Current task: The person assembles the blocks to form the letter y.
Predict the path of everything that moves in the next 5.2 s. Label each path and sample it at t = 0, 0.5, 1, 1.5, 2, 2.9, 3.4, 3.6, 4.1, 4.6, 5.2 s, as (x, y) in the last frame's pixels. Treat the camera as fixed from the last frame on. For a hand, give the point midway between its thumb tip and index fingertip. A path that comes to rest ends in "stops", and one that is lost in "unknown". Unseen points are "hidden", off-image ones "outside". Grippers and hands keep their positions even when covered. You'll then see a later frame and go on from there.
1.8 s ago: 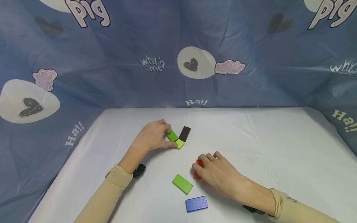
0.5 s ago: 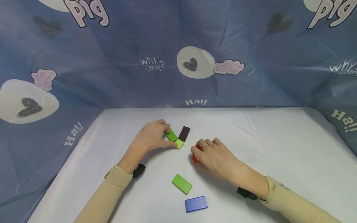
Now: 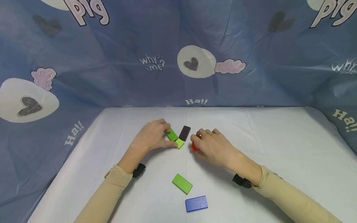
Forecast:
orange rectangular block: (195, 144) (196, 136) (196, 130) (197, 125) (193, 121) (189, 122) stops
right hand: (193, 148) (193, 138) (193, 132) (193, 128) (190, 123) (186, 123) (185, 123) (185, 124) (186, 124) (182, 128) (180, 134)

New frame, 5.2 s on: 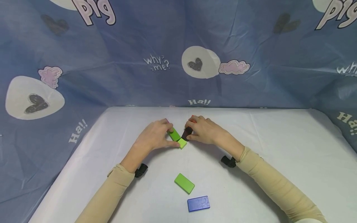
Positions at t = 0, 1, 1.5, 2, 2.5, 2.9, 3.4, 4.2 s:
left hand: (171, 140) (173, 141) (173, 140) (173, 140) (174, 142) (177, 146) (178, 149) (179, 150)

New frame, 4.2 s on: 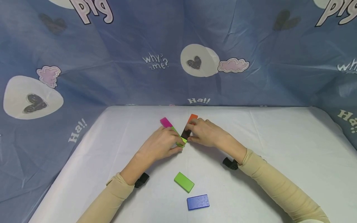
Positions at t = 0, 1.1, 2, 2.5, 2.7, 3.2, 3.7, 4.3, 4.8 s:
green rectangular block: (184, 181) (185, 182) (184, 175) (182, 171) (181, 170) (178, 163) (176, 155) (176, 153) (177, 151)
left hand: (179, 149) (182, 175) (181, 175) (181, 174) (180, 173) (173, 166) (169, 158) stops

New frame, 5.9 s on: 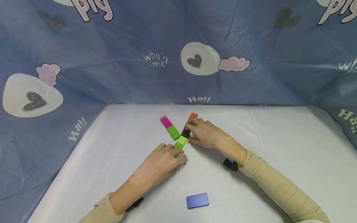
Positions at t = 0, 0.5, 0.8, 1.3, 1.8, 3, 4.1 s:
blue rectangular block: (197, 201) (197, 201) (197, 201) (199, 200) (197, 200) (168, 175) (167, 164)
left hand: (178, 164) (189, 182) (194, 193) (196, 200) (193, 197) (162, 174) (163, 163)

